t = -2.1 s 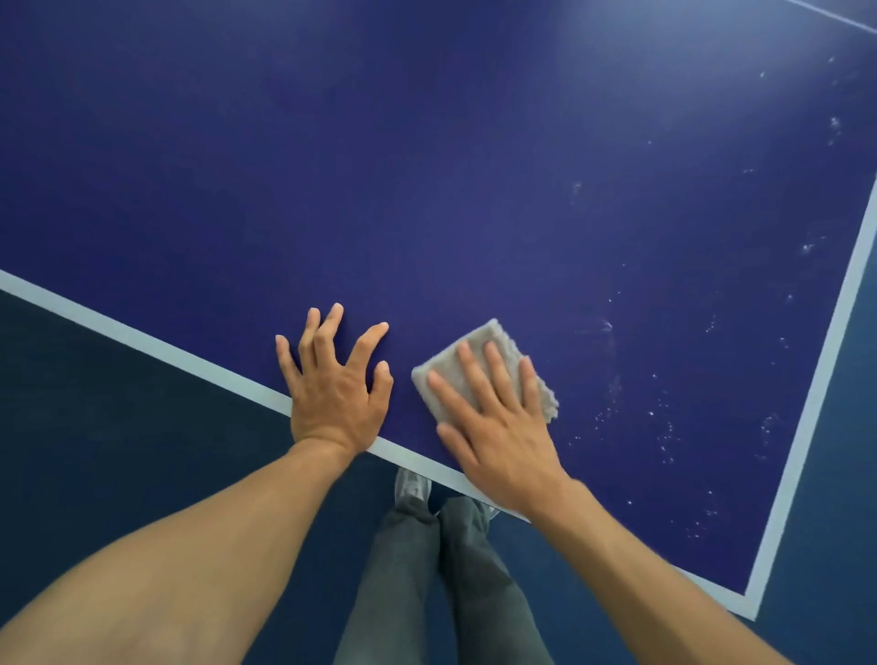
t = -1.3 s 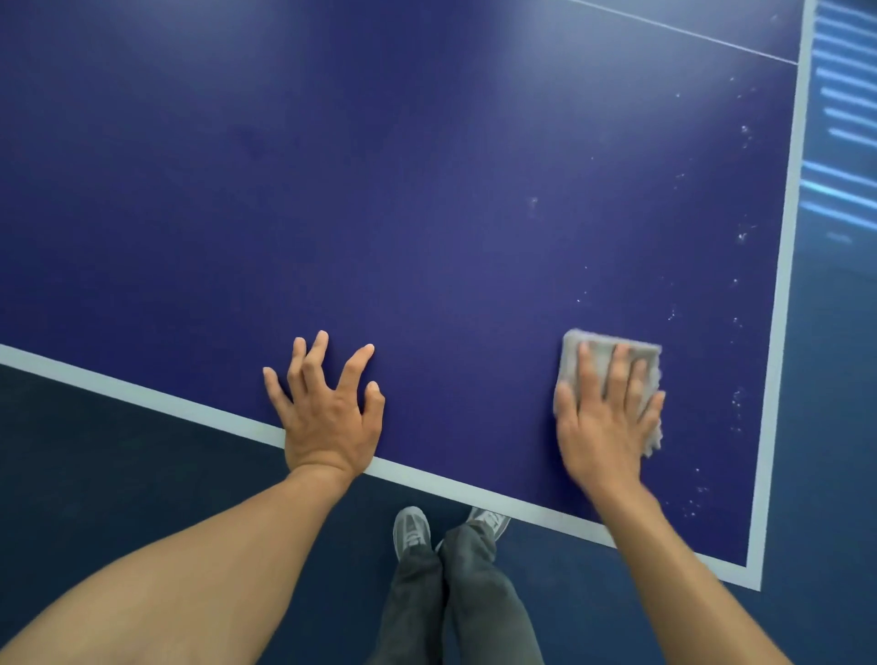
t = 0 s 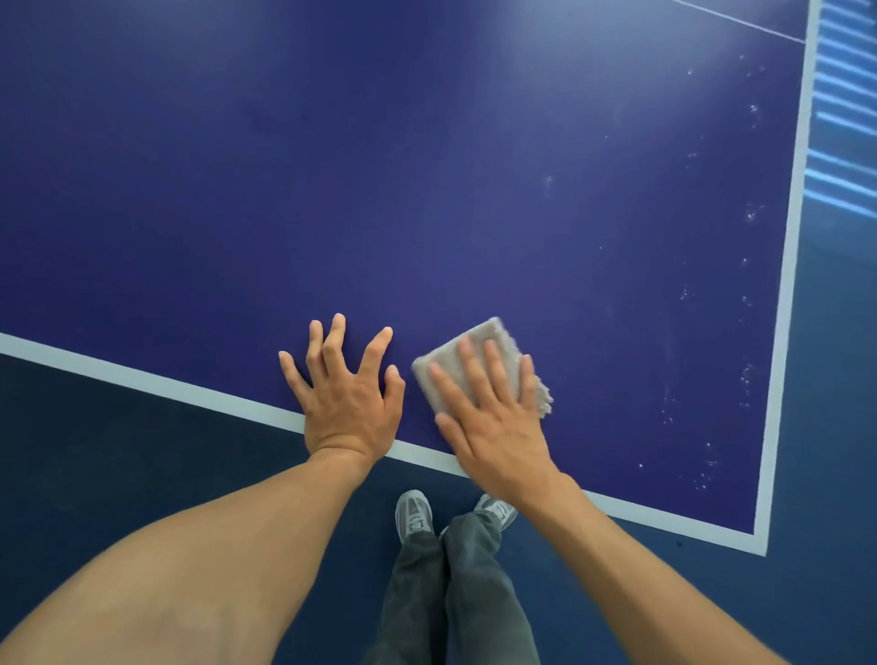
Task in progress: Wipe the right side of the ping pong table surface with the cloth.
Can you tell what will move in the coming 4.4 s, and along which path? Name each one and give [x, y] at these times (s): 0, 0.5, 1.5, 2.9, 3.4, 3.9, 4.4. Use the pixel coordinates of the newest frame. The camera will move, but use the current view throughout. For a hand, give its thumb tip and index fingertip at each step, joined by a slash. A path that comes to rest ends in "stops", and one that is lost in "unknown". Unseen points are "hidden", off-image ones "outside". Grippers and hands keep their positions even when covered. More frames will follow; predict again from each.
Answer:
folded grey cloth: [482, 377] [512, 342] [531, 198] [588, 60] [619, 141] [591, 188] [598, 305]
left hand: [385, 367]/[376, 333] [386, 367]/[375, 331] [465, 285]/[443, 247] [500, 219]/[478, 180] [510, 203]/[481, 176] [499, 208]/[479, 177] [506, 202]/[485, 173]
right hand: [448, 409]/[441, 363] [484, 377]/[469, 337] [510, 231]/[488, 198] [561, 77]/[549, 47] [589, 159]/[581, 125] [572, 216]/[552, 184] [578, 339]/[556, 304]

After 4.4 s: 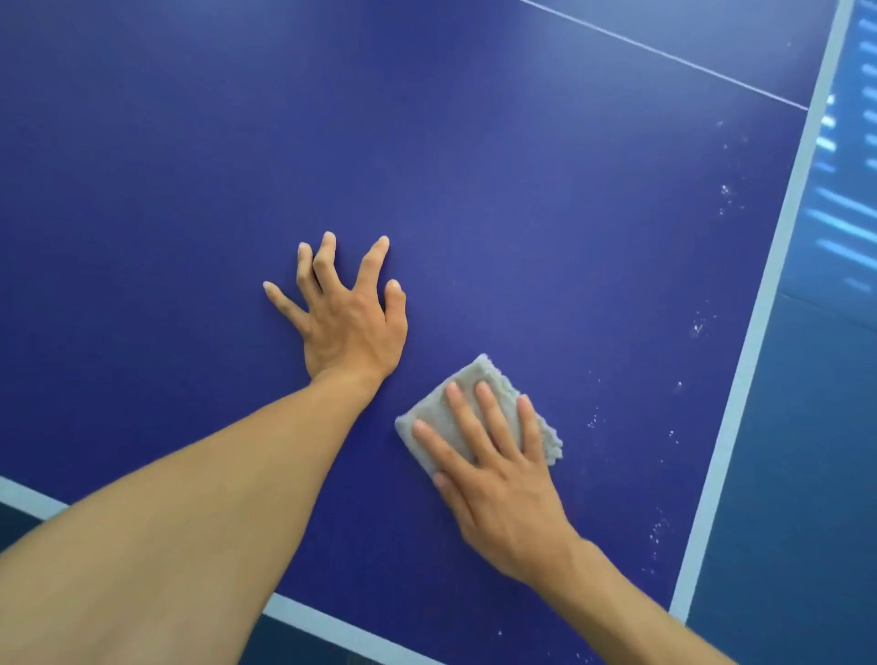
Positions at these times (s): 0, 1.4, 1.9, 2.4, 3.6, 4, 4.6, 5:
folded grey cloth: [478, 425] [474, 626] [570, 643] [622, 526] [583, 455] [565, 470] [601, 430] [698, 275]
left hand: [389, 285]/[373, 245] [343, 566]/[341, 510] [438, 576]/[440, 520] [483, 549]/[467, 495] [481, 541]/[464, 489] [479, 542]/[462, 490] [477, 541]/[462, 491] [564, 431]/[543, 397]
right hand: [447, 466]/[427, 418] [426, 641]/[436, 576] outside/[517, 605] [586, 562]/[563, 510] [564, 497]/[533, 456] [548, 523]/[511, 482] [600, 480]/[556, 462] [672, 306]/[639, 273]

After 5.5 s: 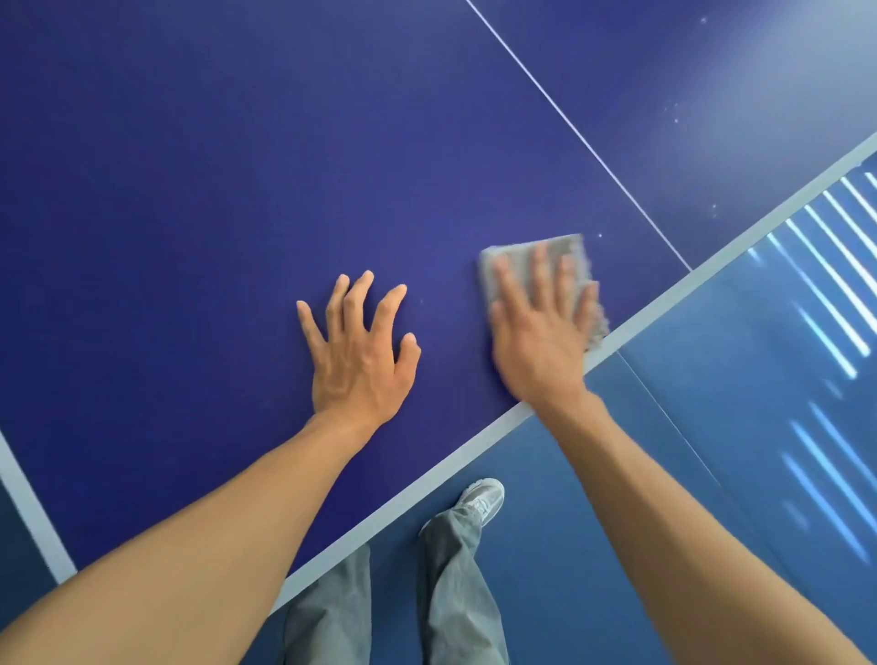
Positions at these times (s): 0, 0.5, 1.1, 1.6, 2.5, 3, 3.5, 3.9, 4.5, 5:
folded grey cloth: [541, 295] [578, 248] [459, 298] [499, 302] [592, 215] [616, 185] [698, 187] [801, 137] [844, 105] outside
left hand: [402, 337]/[391, 293] [401, 333]/[385, 289] [396, 331]/[373, 284] [396, 331]/[384, 285] [511, 207]/[513, 173] [530, 206]/[526, 173] [545, 202]/[546, 165] [662, 192]/[646, 165] [661, 194]/[636, 171] [655, 197]/[631, 174]
right hand: [505, 302]/[507, 258] [542, 241]/[553, 203] [431, 335]/[411, 301] [477, 332]/[455, 302] [557, 240]/[548, 199] [582, 201]/[578, 168] [673, 218]/[646, 189] [766, 147]/[750, 119] [810, 115]/[791, 89] [875, 76]/[854, 58]

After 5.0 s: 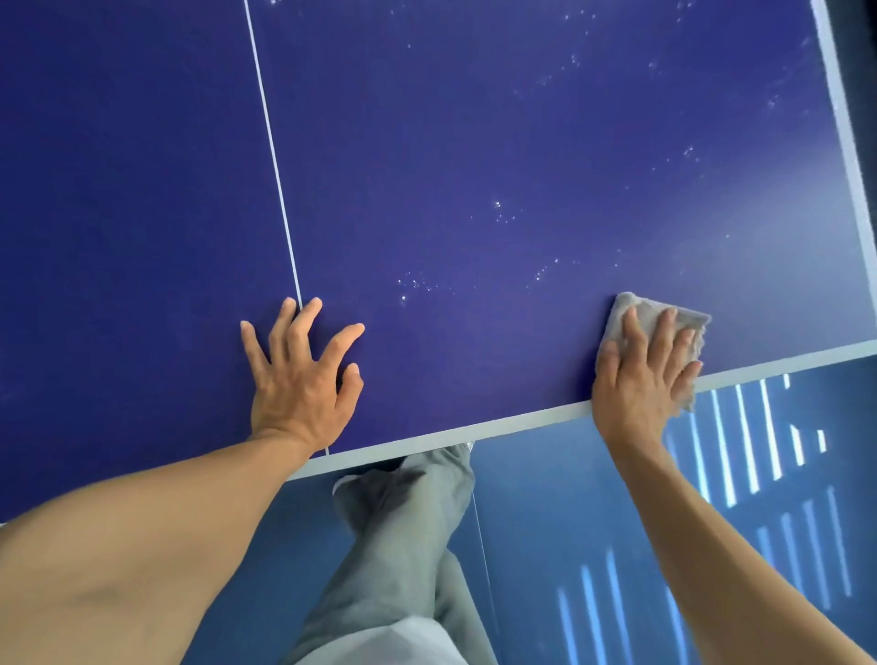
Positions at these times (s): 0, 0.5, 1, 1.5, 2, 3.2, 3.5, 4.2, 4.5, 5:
folded grey cloth: [652, 351] [684, 340] [700, 316] [738, 324] [819, 307] [761, 222] [746, 185] [770, 230] [755, 236] [763, 271]
left hand: [344, 363]/[346, 326] [347, 360]/[342, 323] [350, 358]/[342, 322] [591, 363]/[592, 331] [660, 348]/[648, 316] [661, 349]/[646, 314] [650, 349]/[627, 321] [714, 362]/[680, 359] [671, 371]/[637, 366] [665, 383]/[633, 368]
right hand: [614, 346]/[628, 313] [647, 349]/[655, 320] [667, 317]/[684, 277] [712, 344]/[696, 308] [797, 331]/[771, 297] [746, 257]/[715, 226] [733, 211]/[696, 185] [779, 263]/[733, 257] [775, 264]/[732, 274] [794, 281]/[763, 310]

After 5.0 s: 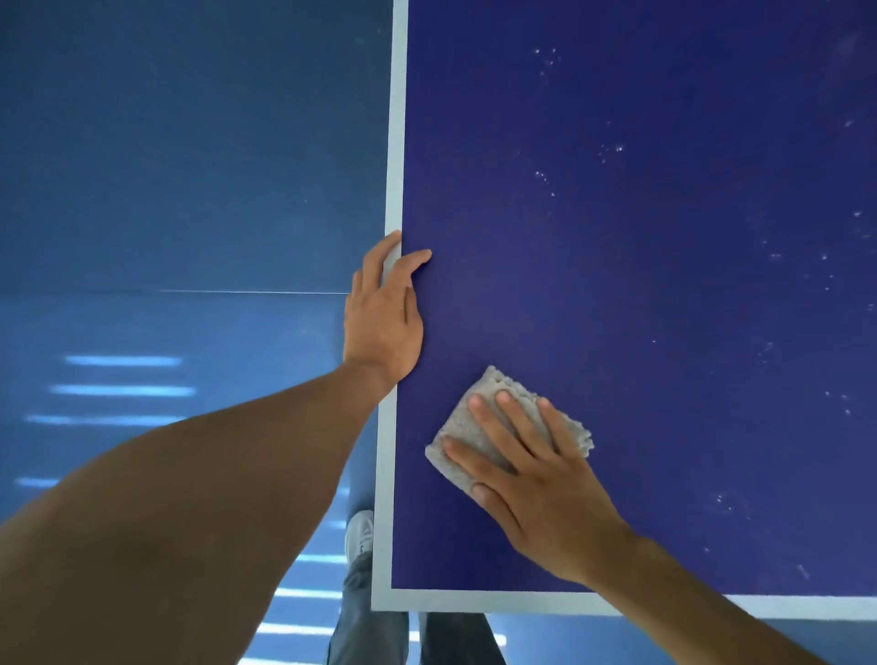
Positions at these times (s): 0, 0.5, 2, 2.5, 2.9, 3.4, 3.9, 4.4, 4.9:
folded grey cloth: [506, 439] [489, 204] outside [535, 83] [521, 178] [438, 320] [417, 421] [556, 236] [403, 292]
left hand: [399, 287]/[423, 255] [403, 290]/[425, 253] [420, 244]/[392, 214] [417, 244]/[388, 214] [412, 241]/[388, 211] [365, 383]/[372, 356] [355, 558]/[374, 509] [387, 491]/[367, 452] [389, 488]/[367, 451]
right hand: [487, 480]/[458, 432] [454, 228]/[446, 182] outside [521, 102]/[510, 66] [505, 194]/[500, 167] [411, 350]/[393, 305] [388, 445]/[371, 397] [519, 226]/[542, 181] [376, 327]/[357, 306]

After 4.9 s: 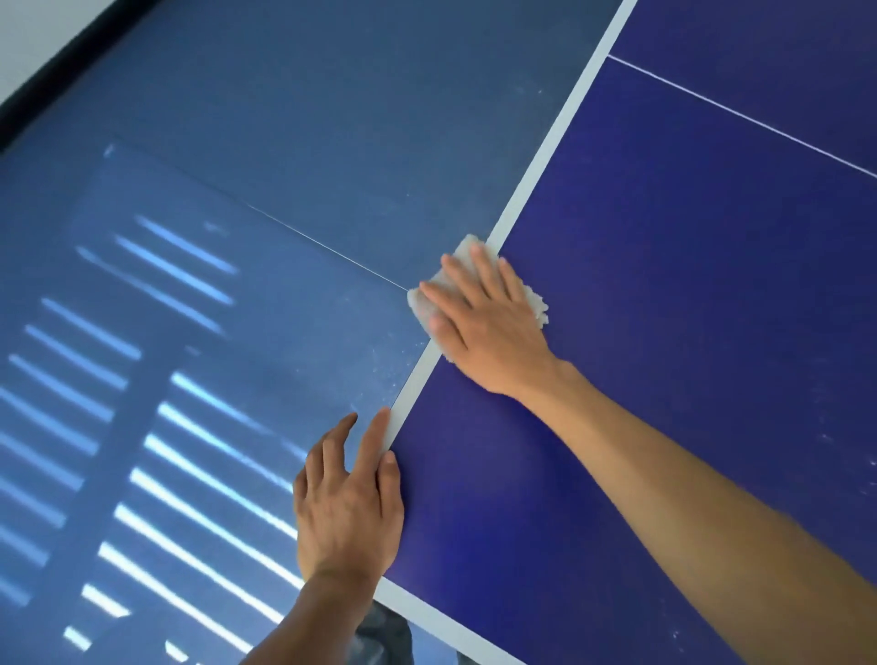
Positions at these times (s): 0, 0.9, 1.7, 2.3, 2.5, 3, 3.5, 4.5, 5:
folded grey cloth: [477, 299] [756, 584] [788, 647] [797, 553] [757, 609] [741, 537] [749, 488] [690, 327] outside
left hand: [380, 457]/[376, 416] [434, 566]/[431, 519] [580, 629]/[569, 574] [605, 541]/[596, 493] [590, 527]/[578, 479] [583, 518]/[573, 473] [591, 521]/[573, 473] stops
right hand: [441, 315]/[431, 291] [719, 577]/[728, 513] [743, 646]/[738, 576] [758, 545]/[773, 487] [722, 636]/[702, 566] [713, 564]/[685, 503] [720, 513]/[698, 456] [657, 321]/[669, 281] [868, 425]/[864, 382]

